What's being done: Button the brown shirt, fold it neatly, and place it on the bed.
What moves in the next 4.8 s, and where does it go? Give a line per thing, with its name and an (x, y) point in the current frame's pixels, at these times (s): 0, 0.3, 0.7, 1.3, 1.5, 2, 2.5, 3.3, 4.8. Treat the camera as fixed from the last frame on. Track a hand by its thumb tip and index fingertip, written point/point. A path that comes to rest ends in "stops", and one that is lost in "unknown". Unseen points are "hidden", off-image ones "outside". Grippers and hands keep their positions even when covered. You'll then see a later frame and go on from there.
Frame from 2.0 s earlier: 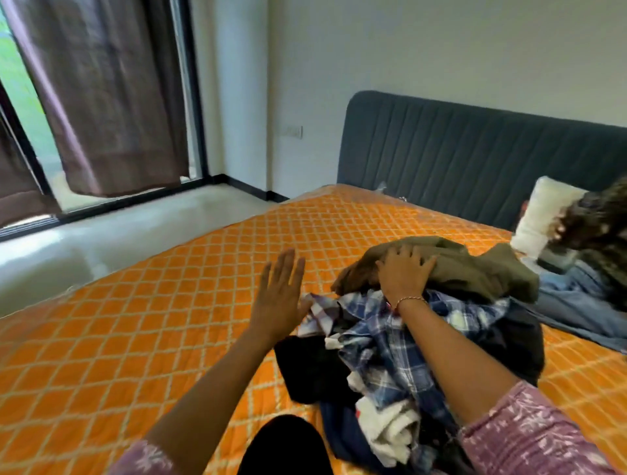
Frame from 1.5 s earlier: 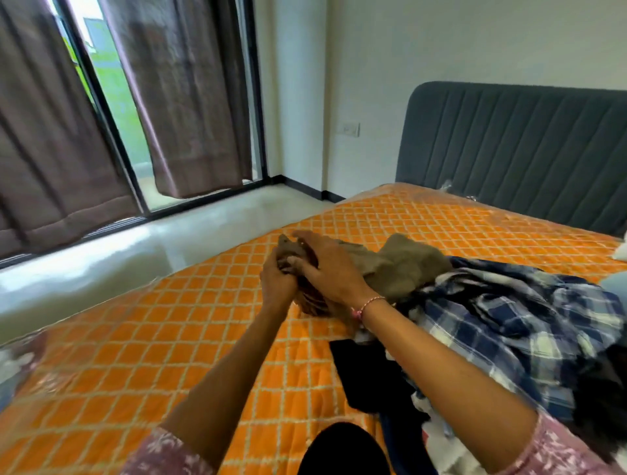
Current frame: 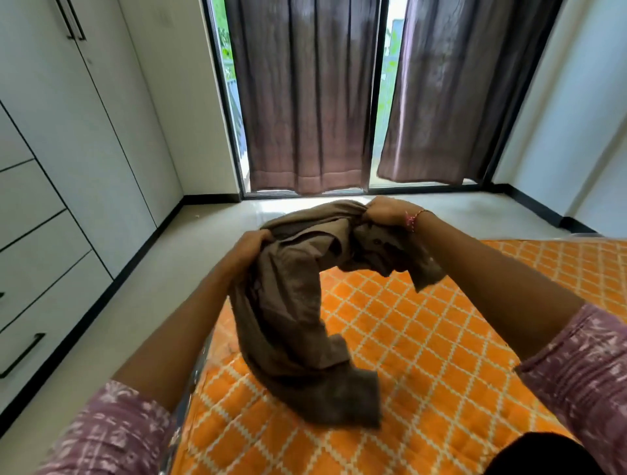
brown button-up shirt: (299, 284) (311, 288) (311, 298) (335, 294) (329, 291) (340, 321) (321, 320) (349, 272) (357, 298)
left hand: (268, 239)/(275, 247) (317, 245)/(302, 220) (282, 243)/(293, 235) (269, 190)/(273, 189) (278, 182)/(287, 184) (356, 213)/(363, 179) (301, 152)/(310, 168) (318, 203)/(306, 204) (289, 206)/(290, 213)
right hand: (361, 220)/(360, 230) (333, 193)/(327, 211) (363, 213)/(380, 232) (377, 238)/(382, 229) (387, 205)/(383, 216) (355, 187)/(346, 196) (314, 254)/(320, 228) (444, 147)/(443, 146) (397, 194)/(405, 201)

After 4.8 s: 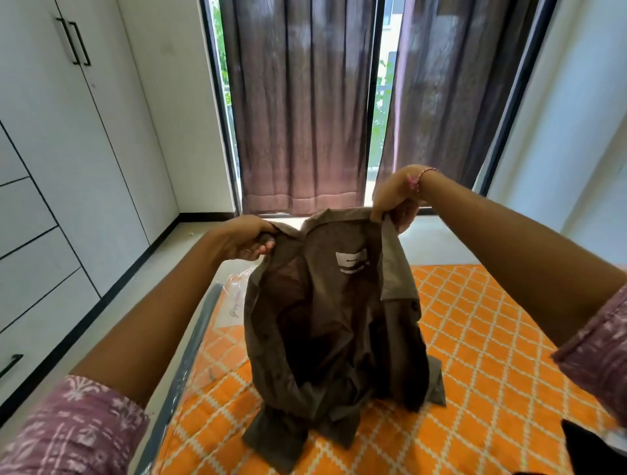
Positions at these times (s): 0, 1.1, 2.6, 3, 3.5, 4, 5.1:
brown button-up shirt: (333, 328) (330, 367) (338, 423) (336, 428) (336, 425) (328, 434) (331, 434)
left hand: (272, 232)/(272, 239) (305, 378)/(310, 363) (324, 366)/(324, 367) (319, 376)/(308, 372) (314, 369)/(313, 370) (318, 359)/(318, 356) (327, 348)/(322, 352)
right hand: (379, 222)/(387, 229) (354, 360)/(356, 351) (338, 339)/(336, 347) (347, 369)/(344, 370) (344, 357)/(347, 374) (326, 357)/(325, 355) (323, 319)/(324, 327)

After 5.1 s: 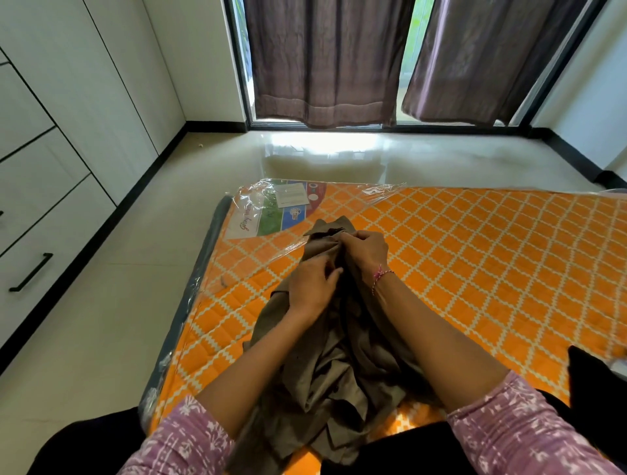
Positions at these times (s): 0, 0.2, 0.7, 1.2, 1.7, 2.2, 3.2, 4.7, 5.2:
brown button-up shirt: (338, 343) (338, 342) (338, 338) (347, 338) (345, 350) (345, 354) (341, 340) (355, 340) (358, 341)
left hand: (339, 265)/(334, 269) (342, 285)/(331, 289) (337, 253)/(327, 261) (330, 260)/(333, 266) (344, 281)/(340, 283) (341, 281)/(343, 282) (294, 288)/(299, 278) (341, 249)/(345, 255) (363, 257)/(365, 257)
right hand: (336, 235)/(338, 244) (344, 227)/(348, 233) (352, 228)/(348, 230) (357, 254)/(349, 239) (354, 275)/(355, 276) (351, 279)/(350, 276) (389, 210)/(391, 213) (412, 276)/(417, 276) (390, 265)/(395, 278)

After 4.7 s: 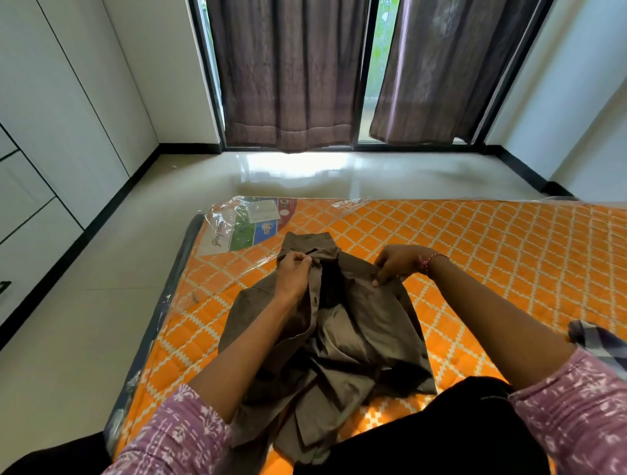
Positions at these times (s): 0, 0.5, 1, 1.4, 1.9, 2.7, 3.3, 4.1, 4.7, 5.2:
brown button-up shirt: (323, 343) (325, 343) (313, 353) (311, 352) (310, 356) (314, 357) (312, 352) (312, 346) (306, 360) (309, 359)
left hand: (307, 257)/(311, 263) (326, 263)/(328, 264) (319, 285)/(323, 280) (331, 293)/(329, 294) (332, 292)/(332, 289) (326, 284)/(331, 282) (328, 278)/(331, 276) (327, 274)/(320, 277) (312, 276)/(312, 278) (323, 285)/(324, 286)
right hand: (373, 279)/(378, 279) (352, 270)/(357, 281) (330, 285)/(325, 287) (338, 300)/(335, 297) (339, 289)/(337, 294) (335, 278)/(334, 287) (335, 269)/(340, 282) (328, 256)/(325, 258) (337, 272)/(339, 284) (341, 276)/(344, 284)

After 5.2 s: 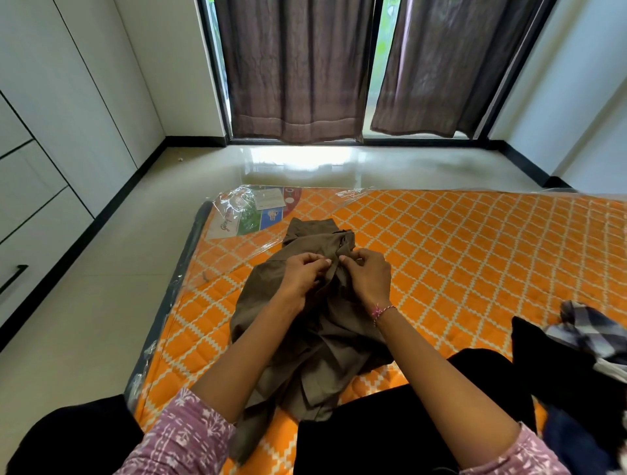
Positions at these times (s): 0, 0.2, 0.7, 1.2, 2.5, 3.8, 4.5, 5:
left hand: (327, 261)/(329, 261) (323, 256)/(324, 255) (334, 272)/(336, 274) (331, 269)/(336, 270) (327, 259)/(332, 263) (333, 259)/(333, 258) (332, 257)/(324, 267) (326, 258)/(324, 265)
right hand: (344, 252)/(347, 261) (365, 227)/(372, 230) (342, 272)/(343, 279) (341, 269)/(343, 275) (335, 253)/(347, 265) (363, 251)/(359, 249) (356, 233)/(363, 250) (330, 256)/(333, 264)

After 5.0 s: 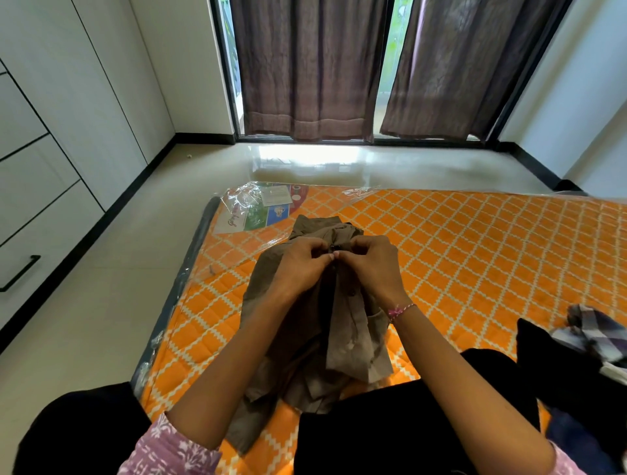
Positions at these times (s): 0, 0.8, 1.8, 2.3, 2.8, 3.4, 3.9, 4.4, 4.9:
left hand: (331, 253)/(329, 260) (324, 253)/(335, 262) (332, 241)/(334, 253) (334, 261)/(328, 275) (333, 261)/(325, 276) (329, 267)/(326, 281) (332, 260)/(328, 277) (321, 294)/(319, 288) (301, 250)/(303, 254)
right hand: (335, 251)/(338, 259) (338, 254)/(346, 270) (347, 262)/(340, 259) (342, 277)/(340, 270) (341, 272)/(339, 278) (335, 271)/(334, 277) (333, 274)/(341, 287) (313, 307)/(311, 308) (350, 252)/(355, 260)

